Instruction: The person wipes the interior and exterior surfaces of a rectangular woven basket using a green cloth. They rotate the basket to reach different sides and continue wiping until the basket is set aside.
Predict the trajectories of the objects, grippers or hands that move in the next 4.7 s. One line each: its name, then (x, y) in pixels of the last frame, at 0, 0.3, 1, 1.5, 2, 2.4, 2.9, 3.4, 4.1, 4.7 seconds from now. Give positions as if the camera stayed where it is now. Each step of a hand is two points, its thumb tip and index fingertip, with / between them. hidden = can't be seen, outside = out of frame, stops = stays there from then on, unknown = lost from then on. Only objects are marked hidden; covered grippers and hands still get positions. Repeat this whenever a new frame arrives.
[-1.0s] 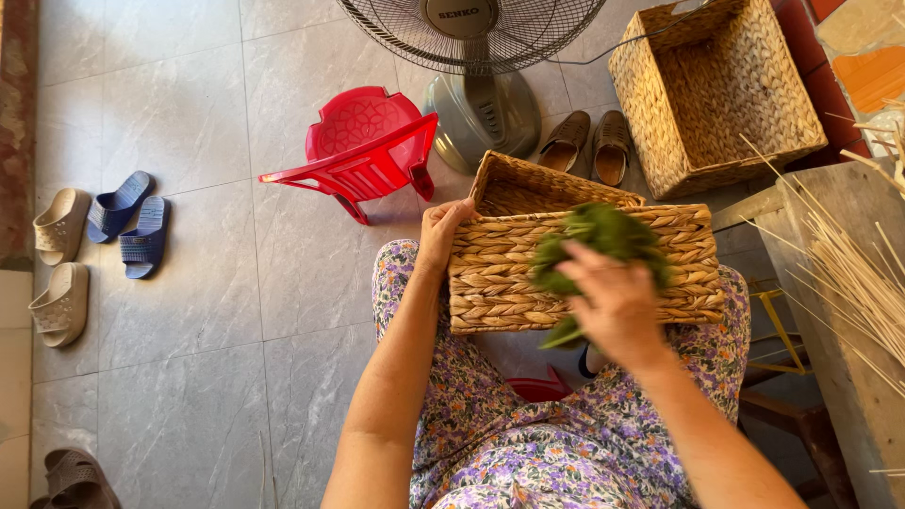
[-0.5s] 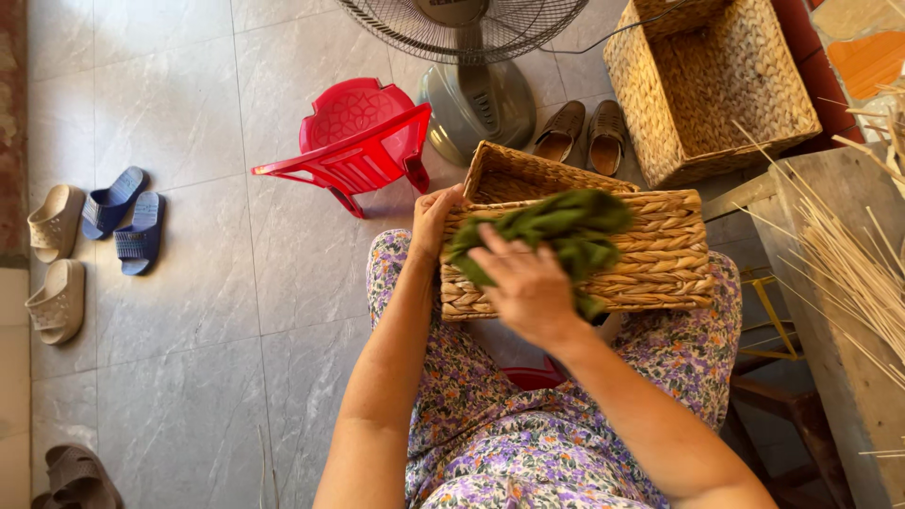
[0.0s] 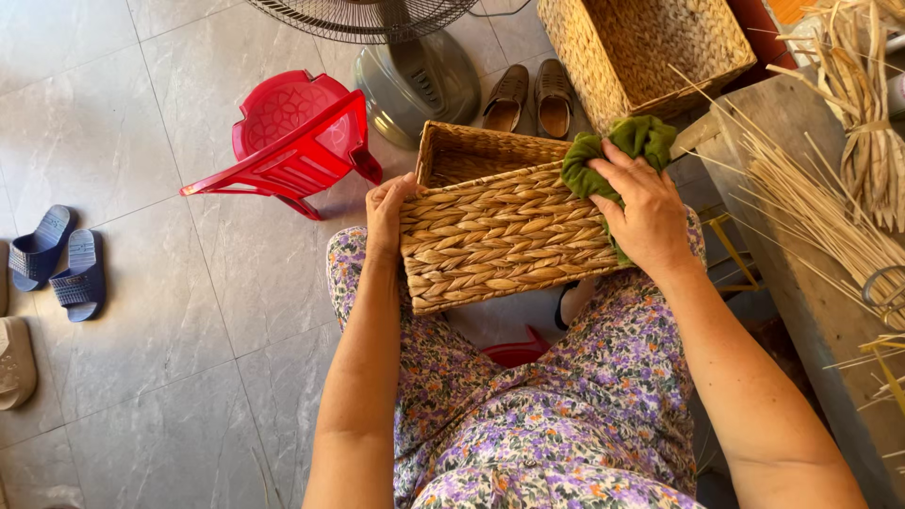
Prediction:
rectangular woven basket: (530, 223) (536, 220) (525, 220) (522, 215) (523, 217) (519, 216) (533, 211) (528, 218) (512, 203) (518, 206)
green cloth: (619, 163) (503, 212) (591, 190) (531, 200) (475, 215) (580, 185) (464, 234) (648, 192) (519, 187) (448, 222)
left hand: (406, 178)/(416, 192) (404, 178)/(414, 193) (399, 177)/(413, 191) (394, 176)/(405, 191) (390, 173)/(401, 190) (395, 173)/(407, 189) (400, 175)/(410, 193) (409, 172)/(419, 188) (389, 168)/(399, 180) (387, 170)/(396, 186)
right hand: (585, 196)/(589, 162) (448, 280)/(434, 243) (533, 228)/(536, 198) (524, 249)/(504, 225) (435, 286)/(413, 249) (567, 214)/(563, 187) (433, 300)/(414, 266) (608, 241)/(615, 210) (503, 217)/(497, 187) (407, 293)/(388, 263)

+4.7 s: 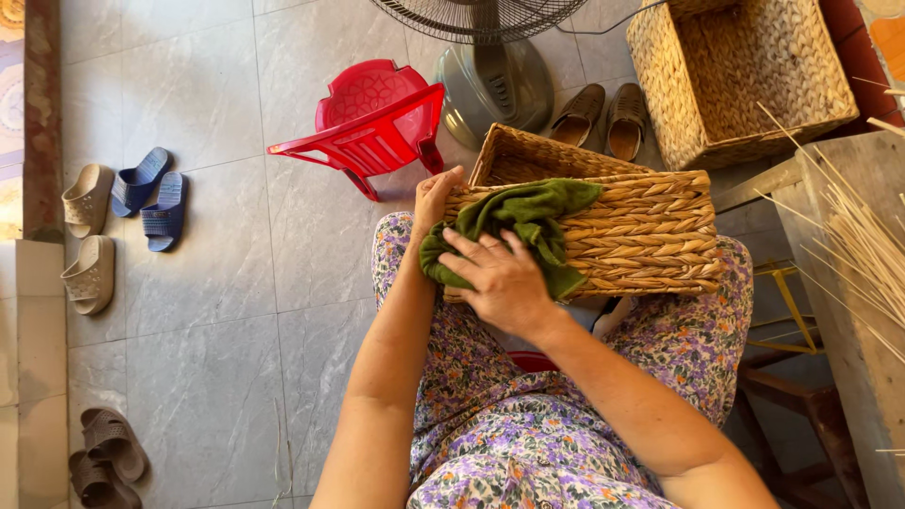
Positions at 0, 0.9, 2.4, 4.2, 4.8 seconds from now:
rectangular woven basket: (581, 222) (582, 224) (585, 238) (594, 248) (602, 260)
green cloth: (512, 226) (512, 226) (635, 205) (762, 240) (785, 315)
left hand: (455, 168)/(461, 184) (454, 172)/(462, 187) (466, 174)/(466, 192) (456, 155)/(475, 178) (422, 168)/(443, 189)
right hand: (459, 290)/(446, 257) (465, 296)/(452, 262) (605, 226)/(606, 212) (734, 229)/(761, 201) (734, 325)/(802, 308)

